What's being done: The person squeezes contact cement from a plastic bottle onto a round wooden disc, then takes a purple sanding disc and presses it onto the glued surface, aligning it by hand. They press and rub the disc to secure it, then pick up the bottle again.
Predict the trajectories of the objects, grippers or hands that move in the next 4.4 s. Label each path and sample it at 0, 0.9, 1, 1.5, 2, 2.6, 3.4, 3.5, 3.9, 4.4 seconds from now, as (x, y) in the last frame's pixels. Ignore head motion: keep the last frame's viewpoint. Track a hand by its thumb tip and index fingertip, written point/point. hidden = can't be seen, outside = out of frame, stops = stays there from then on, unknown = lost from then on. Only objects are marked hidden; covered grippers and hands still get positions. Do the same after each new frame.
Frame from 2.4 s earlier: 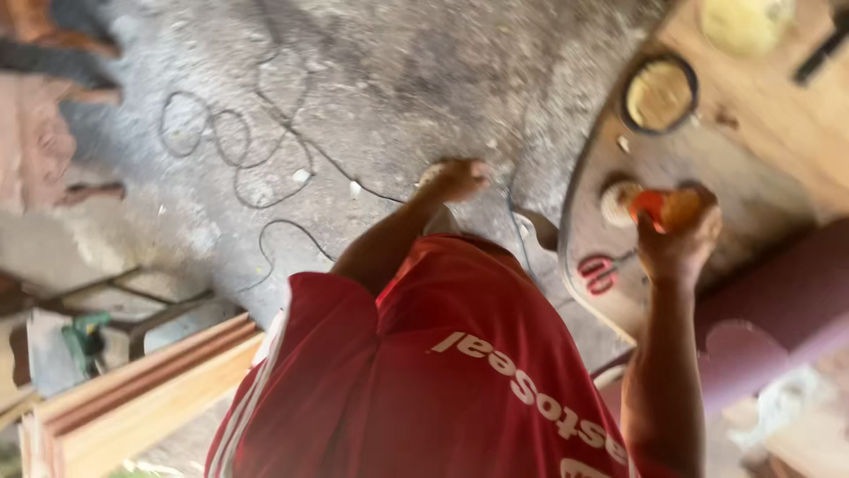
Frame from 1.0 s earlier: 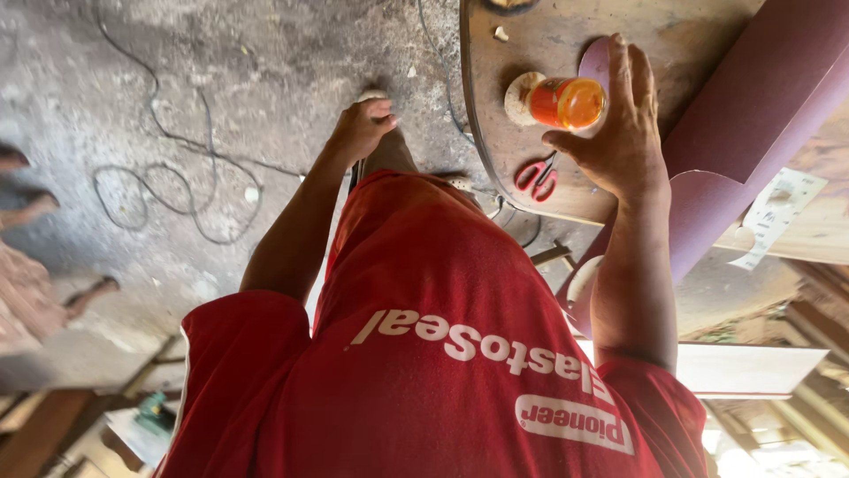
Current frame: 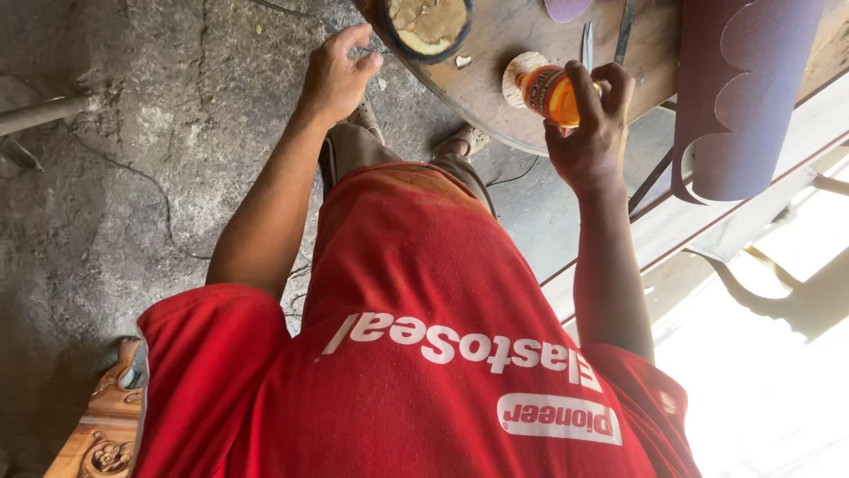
contact cement bottle with orange label: (554, 93) (567, 83) (568, 81) (574, 77) (571, 83) (579, 89) (582, 89) (585, 89) (592, 90) (592, 90)
left hand: (375, 56)/(365, 26) (366, 53)/(357, 28) (364, 54)/(355, 29) (362, 59)/(353, 34) (371, 53)/(363, 27) (355, 54)/(345, 29) (364, 53)/(354, 28) (365, 53)/(355, 27) (379, 44)/(369, 15) (377, 45)/(367, 15)
right hand: (553, 118)/(571, 65) (541, 112)/(591, 36) (545, 108)/(599, 31) (558, 105)/(615, 28) (558, 94)/(615, 58) (558, 91)/(633, 35) (575, 86)/(644, 34) (582, 80)/(650, 31) (625, 63)/(696, 10) (617, 80)/(672, 45)

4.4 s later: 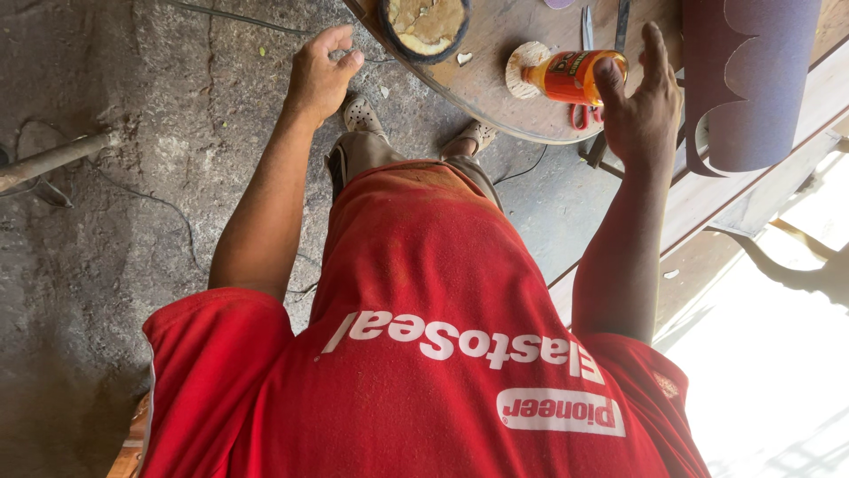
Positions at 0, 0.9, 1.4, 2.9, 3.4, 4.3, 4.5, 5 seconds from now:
contact cement bottle with orange label: (576, 77) (556, 77) (579, 78) (665, 138) (632, 138) (652, 152) (637, 143) (652, 143)
small round wooden disc: (528, 70) (528, 70) (527, 71) (510, 120) (472, 121) (461, 138) (466, 149) (452, 143)
left hand: (358, 55)/(347, 27) (499, 121)/(486, 54) (515, 93)/(516, 34) (484, 117)/(505, 37) (439, 119)/(459, 31) (422, 145)/(447, 40) (429, 162)/(452, 42) (420, 161)/(434, 41)
right hand: (597, 64)/(653, 23) (556, 93)/(603, 37) (579, 90)/(622, 42) (726, 148)/outside (670, 141)/outside (653, 155)/outside (663, 155)/outside (690, 156)/outside

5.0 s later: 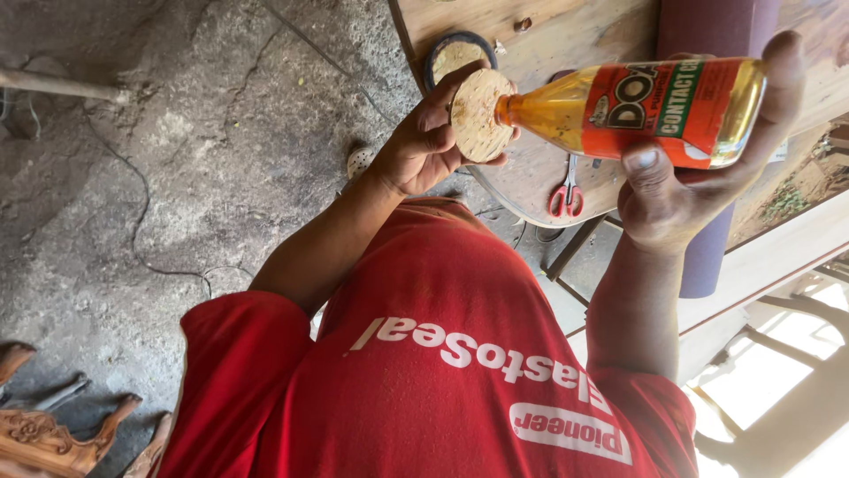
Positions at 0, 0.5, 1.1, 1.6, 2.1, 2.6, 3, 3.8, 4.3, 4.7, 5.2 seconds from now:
contact cement bottle with orange label: (639, 112) (618, 107) (640, 103) (666, 128) (647, 120) (625, 116) (647, 129) (675, 113) (651, 127) (636, 133) (659, 146)
small round wooden disc: (483, 116) (491, 122) (484, 118) (482, 107) (484, 106) (494, 110) (495, 113) (494, 108) (481, 91) (496, 93) (503, 102)
left hand: (446, 136)/(480, 65) (454, 146)/(493, 68) (449, 141)/(486, 66) (449, 137)/(478, 60) (450, 130)/(480, 56) (463, 123)/(499, 49) (460, 137)/(492, 60) (458, 138)/(497, 63) (455, 128)/(479, 46) (474, 142)/(500, 53) (472, 132)/(501, 51)
right hand: (657, 156)/(796, 65) (619, 156)/(763, 53) (641, 151)/(780, 54) (647, 175)/(784, 85) (654, 154)/(786, 61) (674, 172)/(816, 78) (648, 162)/(794, 77) (690, 161)/outside (632, 172)/(760, 91) (624, 172)/(755, 93) (649, 193)/(786, 127)

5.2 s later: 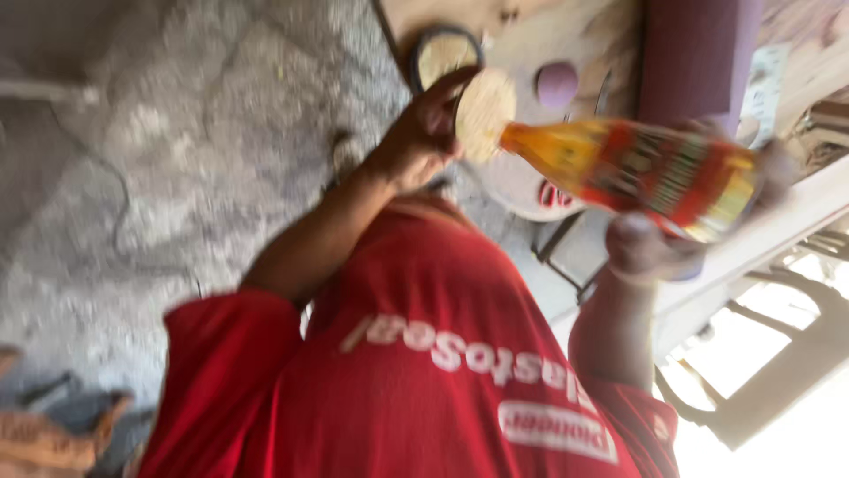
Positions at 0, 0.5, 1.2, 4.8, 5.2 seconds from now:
contact cement bottle with orange label: (639, 169) (629, 132) (643, 118) hidden hidden
small round wooden disc: (486, 116) (485, 119) (485, 104) (587, 69) (613, 29)
left hand: (456, 149)/(482, 62) (451, 157)/(492, 68) (447, 107)/(476, 55) (582, 81)/(572, 65) (574, 83)/(587, 39)
right hand: (629, 217)/(761, 152) (671, 202)/(814, 120) (682, 141)/(750, 80) unknown

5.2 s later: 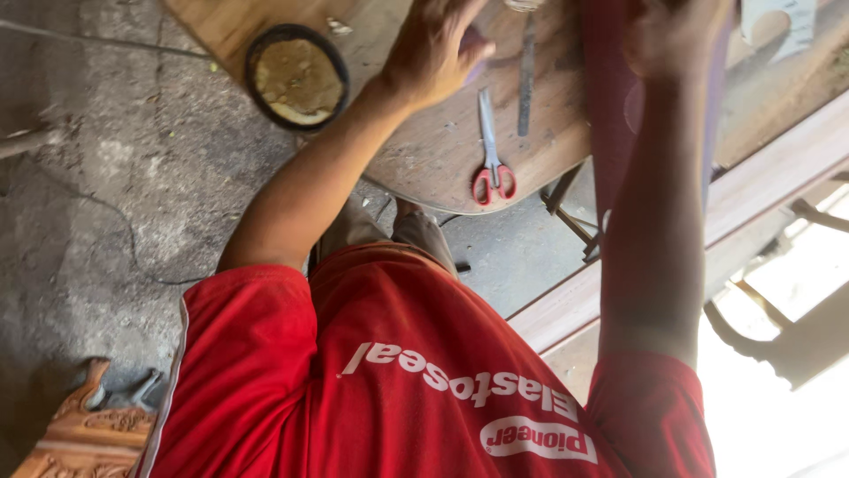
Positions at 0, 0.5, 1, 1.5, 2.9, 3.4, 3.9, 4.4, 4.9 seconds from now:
black-rimmed round backing pad: (296, 78) (296, 78) (340, 93) (363, 122) (151, 226) (127, 236) (113, 257) (127, 269) (134, 237)
large purple sanding disc with yellow back: outside outside outside hidden (176, 206) (169, 211) (129, 236) (114, 226) (113, 225)
left hand: (480, 56)/outside (246, 51)/(245, 54) (288, 67)/(303, 41) unknown
right hand: outside (421, 89)/(425, 67) (426, 81)/(344, 60) (457, 165)/(373, 43) (177, 229)/(138, 165) (171, 248)/(131, 187) (137, 261)/(102, 184) (209, 291)/(50, 246) (194, 274)/(46, 229)

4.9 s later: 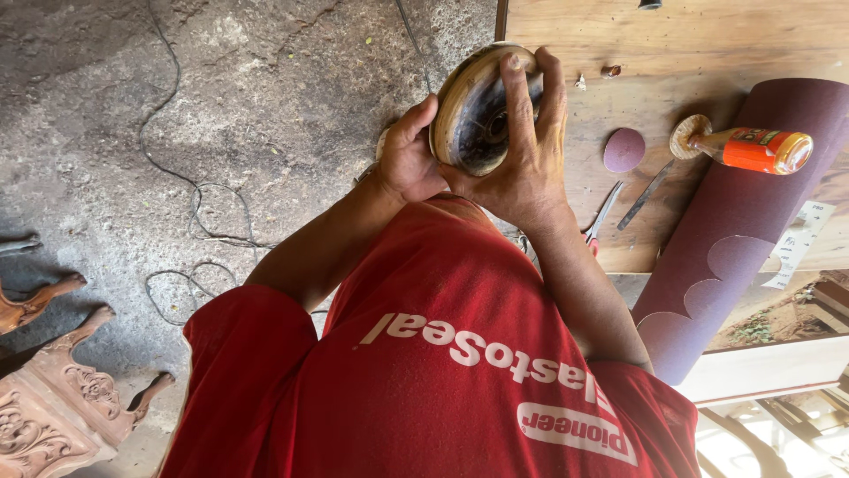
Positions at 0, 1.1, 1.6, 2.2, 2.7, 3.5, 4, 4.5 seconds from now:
black-rimmed round backing pad: (486, 110) (475, 103) (506, 107) (544, 116) (656, 155) outside outside outside
large purple sanding disc with yellow back: (458, 93) hidden hidden hidden (652, 155) outside outside outside
left hand: (431, 93)/(494, 97) (404, 70)/(484, 76) (450, 97)/(482, 84) (491, 133)/(531, 81) (650, 242)/(764, 137) outside outside unknown
right hand: (447, 162)/(518, 68) (543, 117)/(592, 63) (540, 134)/(529, 107) (557, 179)/(554, 151) (731, 149)/(697, 71) outside outside outside

